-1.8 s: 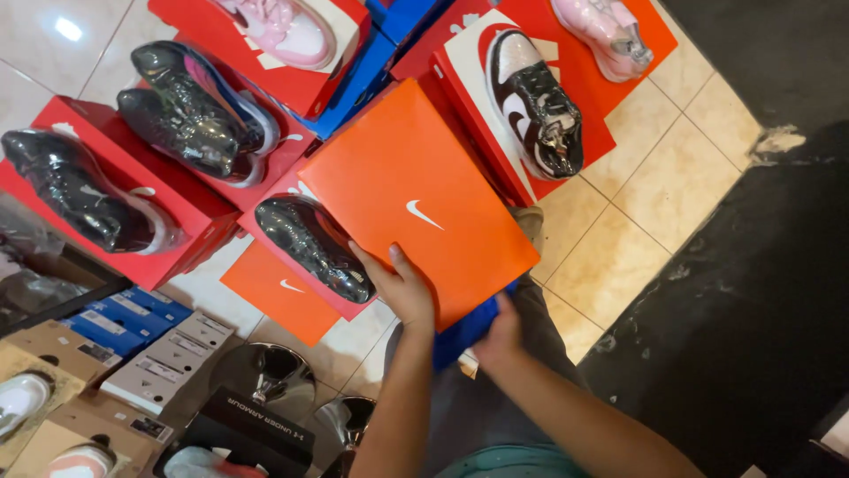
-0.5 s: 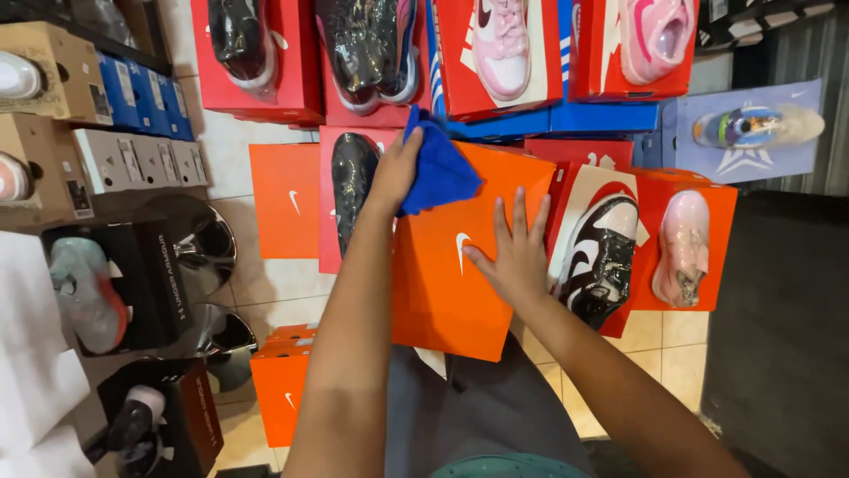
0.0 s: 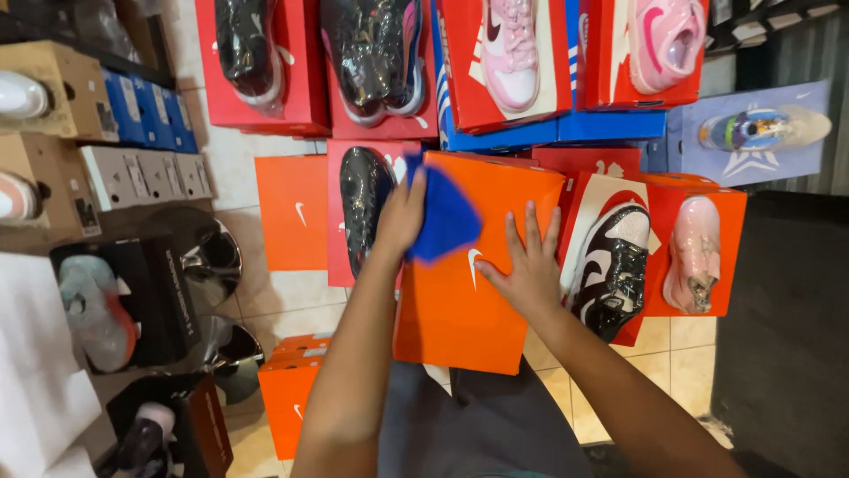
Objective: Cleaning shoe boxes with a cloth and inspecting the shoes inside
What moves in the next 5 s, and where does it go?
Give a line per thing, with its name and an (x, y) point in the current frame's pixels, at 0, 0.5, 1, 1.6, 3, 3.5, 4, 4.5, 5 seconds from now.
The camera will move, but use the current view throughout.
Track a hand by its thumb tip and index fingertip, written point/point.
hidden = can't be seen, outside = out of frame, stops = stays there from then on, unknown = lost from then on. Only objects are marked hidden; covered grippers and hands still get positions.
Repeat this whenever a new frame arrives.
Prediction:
blue cleaning cloth: (440, 215) (422, 317) (421, 291) (420, 355) (496, 180) (477, 184) (502, 303) (502, 247) (492, 367)
orange Nike shoe box: (475, 263) (476, 268) (476, 267) (480, 263) (476, 262) (470, 260) (464, 256) (463, 249) (464, 256)
left hand: (422, 174)/(418, 177) (399, 277)/(406, 281) (399, 265)/(403, 263) (398, 348)/(412, 338) (455, 302)/(417, 277) (452, 298)/(426, 273) (449, 299)/(425, 272) (448, 299)/(423, 272) (439, 310)/(396, 271)
right hand: (476, 262)/(509, 212) (475, 264)/(505, 214) (475, 263)/(507, 214) (478, 261)/(510, 213) (452, 223)/(457, 174) (472, 172)/(465, 150) (517, 293)/(525, 271) (519, 244)/(517, 227) (512, 343)/(518, 337)

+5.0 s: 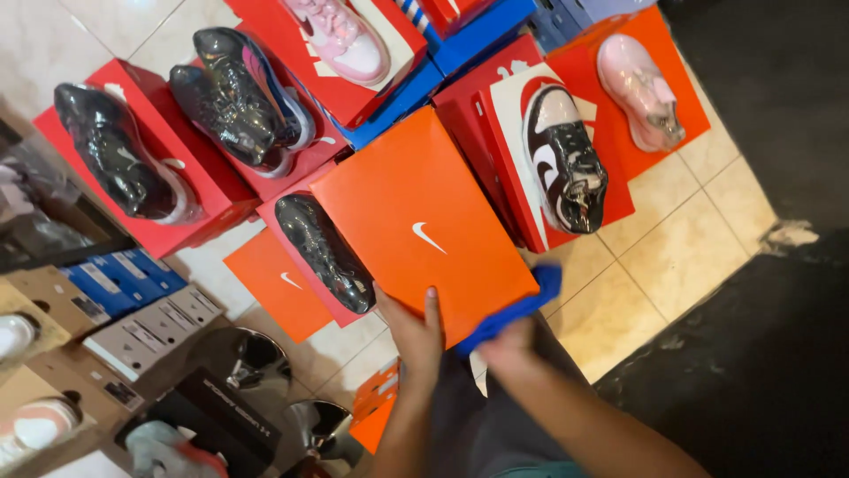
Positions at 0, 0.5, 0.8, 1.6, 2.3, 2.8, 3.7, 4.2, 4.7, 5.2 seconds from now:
blue cleaning cloth: (513, 311) (537, 283) (432, 180) (400, 254) (339, 239) (572, 128) (603, 214) (602, 222) (601, 182) (578, 126)
orange Nike shoe box: (424, 231) (421, 229) (423, 237) (423, 233) (435, 230) (501, 210) (514, 189) (508, 194) (511, 179) (526, 171)
left hand: (432, 291)/(374, 281) (421, 289)/(373, 273) (405, 296)/(377, 274) (366, 321)/(328, 312) (339, 251)/(337, 246) (580, 167)/(553, 99) (622, 243)/(632, 192) (605, 249)/(630, 206) (633, 220)/(631, 186) (613, 154)/(604, 121)
right hand: (516, 279)/(523, 270) (509, 311)/(516, 273) (394, 206)/(395, 160) (451, 252)/(434, 233) (478, 262)/(485, 191) (632, 255)/(638, 156) (680, 207)/(643, 143) (670, 208)/(638, 144) (679, 192)/(645, 126) (680, 158)/(633, 110)

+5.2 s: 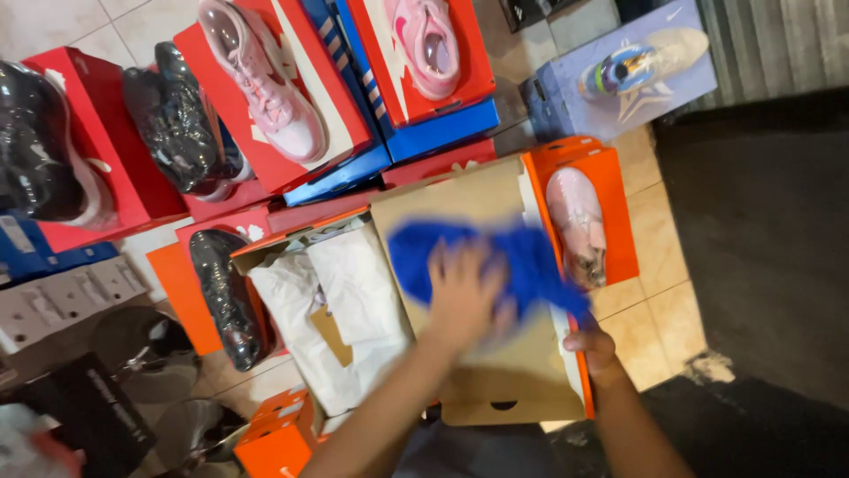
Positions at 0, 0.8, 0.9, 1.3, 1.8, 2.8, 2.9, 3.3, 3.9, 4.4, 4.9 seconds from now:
blue cleaning cloth: (480, 270) (486, 312) (477, 243) (475, 365) outside outside outside outside outside outside outside
orange Nike shoe box: (418, 299) (412, 297) (417, 298) (411, 308) (243, 402) (293, 378) (283, 420) outside outside outside outside
left hand: (504, 306)/(503, 275) (508, 339)/(518, 288) (507, 276)/(508, 222) (462, 377)/(482, 364) outside (316, 456)/(318, 429) outside/(306, 464) outside outside outside outside
right hand: (558, 335)/(540, 265) (582, 345)/(559, 293) (586, 344)/(566, 289) (582, 381)/(576, 298) (274, 441)/(261, 380) (305, 317)/(304, 264) (310, 368)/(296, 314) outside/(239, 452) outside/(252, 459) (267, 476)/(259, 450) outside/(257, 453)

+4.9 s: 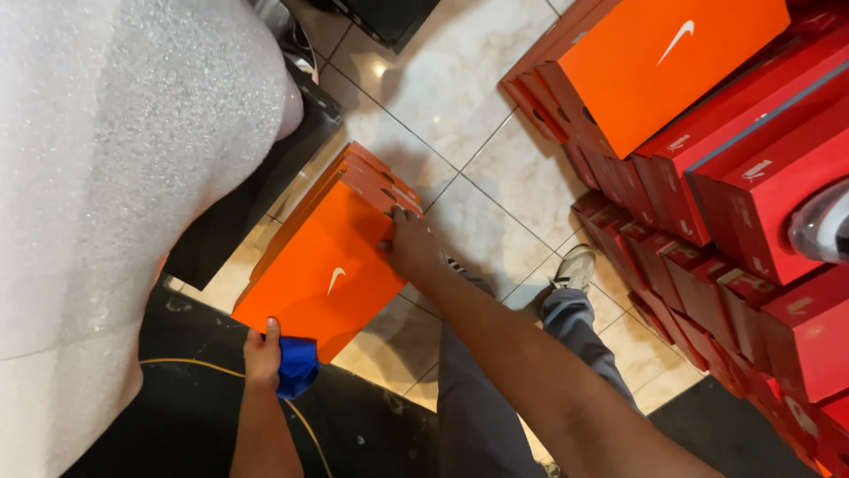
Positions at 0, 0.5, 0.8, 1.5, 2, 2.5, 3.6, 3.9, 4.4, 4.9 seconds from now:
blue cleaning cloth: (296, 366) (295, 364) (296, 370) (529, 265) (613, 148) (573, 220) outside (811, 413) outside outside
orange Nike shoe box: (329, 271) (328, 266) (328, 267) (708, 335) stops
orange Nike shoe box: (673, 50) (673, 50) (673, 50) (692, 29) (646, 55) (658, 53) outside outside outside outside
left hand: (276, 314)/(268, 317) (267, 322)/(268, 321) (272, 324)/(270, 331) (519, 217)/(514, 218) (642, 48)/(581, 86) (580, 115)/(533, 149) outside outside/(814, 330) outside outside
right hand: (380, 245)/(396, 209) (381, 242)/(391, 206) (384, 247)/(394, 205) (633, 74)/(653, 32) outside outside outside outside outside outside

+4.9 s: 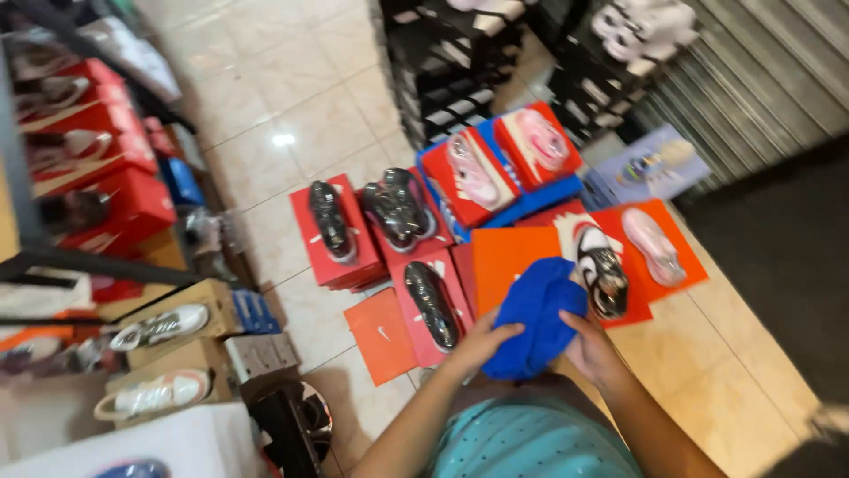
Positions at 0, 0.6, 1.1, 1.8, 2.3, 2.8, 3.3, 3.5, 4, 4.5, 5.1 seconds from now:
blue cleaning cloth: (535, 319) (553, 243) (520, 284) (532, 271) (502, 277) (523, 293) (520, 298) (532, 275) (541, 287) (550, 308) (515, 244)
left hand: (527, 330)/(522, 305) (484, 302)/(473, 301) (496, 326)/(485, 330) (489, 316)/(476, 311) (493, 340)/(483, 339) (486, 326)/(478, 316) (492, 340)/(492, 332) (490, 330)/(481, 323) (494, 322)/(480, 306) (494, 318)/(480, 300) (494, 277)/(475, 263)
right hand: (559, 310)/(562, 285) (556, 283)/(562, 250) (493, 302)/(494, 269) (519, 292)/(502, 268) (496, 300)/(482, 278) (514, 317)/(498, 294) (509, 324)/(496, 299) (516, 295)/(507, 268) (520, 300)/(515, 271) (533, 320)/(556, 277) (517, 238)/(527, 227)

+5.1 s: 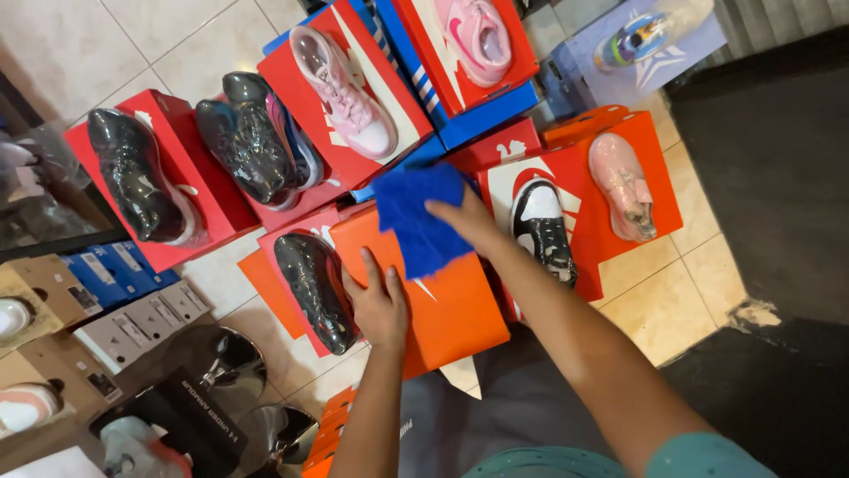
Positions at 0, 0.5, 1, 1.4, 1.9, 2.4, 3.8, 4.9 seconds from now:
blue cleaning cloth: (423, 216) (427, 223) (455, 291) (461, 312) (440, 353) (421, 359) (364, 240) (348, 214)
orange Nike shoe box: (419, 281) (419, 283) (421, 270) (412, 270) (422, 268) (428, 265) (438, 278) (430, 281)
left hand: (391, 271)/(365, 249) (392, 270)/(364, 249) (391, 268)/(364, 247) (386, 267)/(359, 247) (393, 262)/(361, 244) (398, 262)/(371, 243) (364, 247)/(349, 237) (338, 221)/(341, 212)
right hand: (422, 214)/(443, 182) (426, 219)/(442, 199) (456, 287)/(471, 259) (463, 307)/(478, 277) (429, 353)/(441, 344) (400, 363)/(422, 352) (420, 288)/(422, 238) (412, 289)/(406, 236)

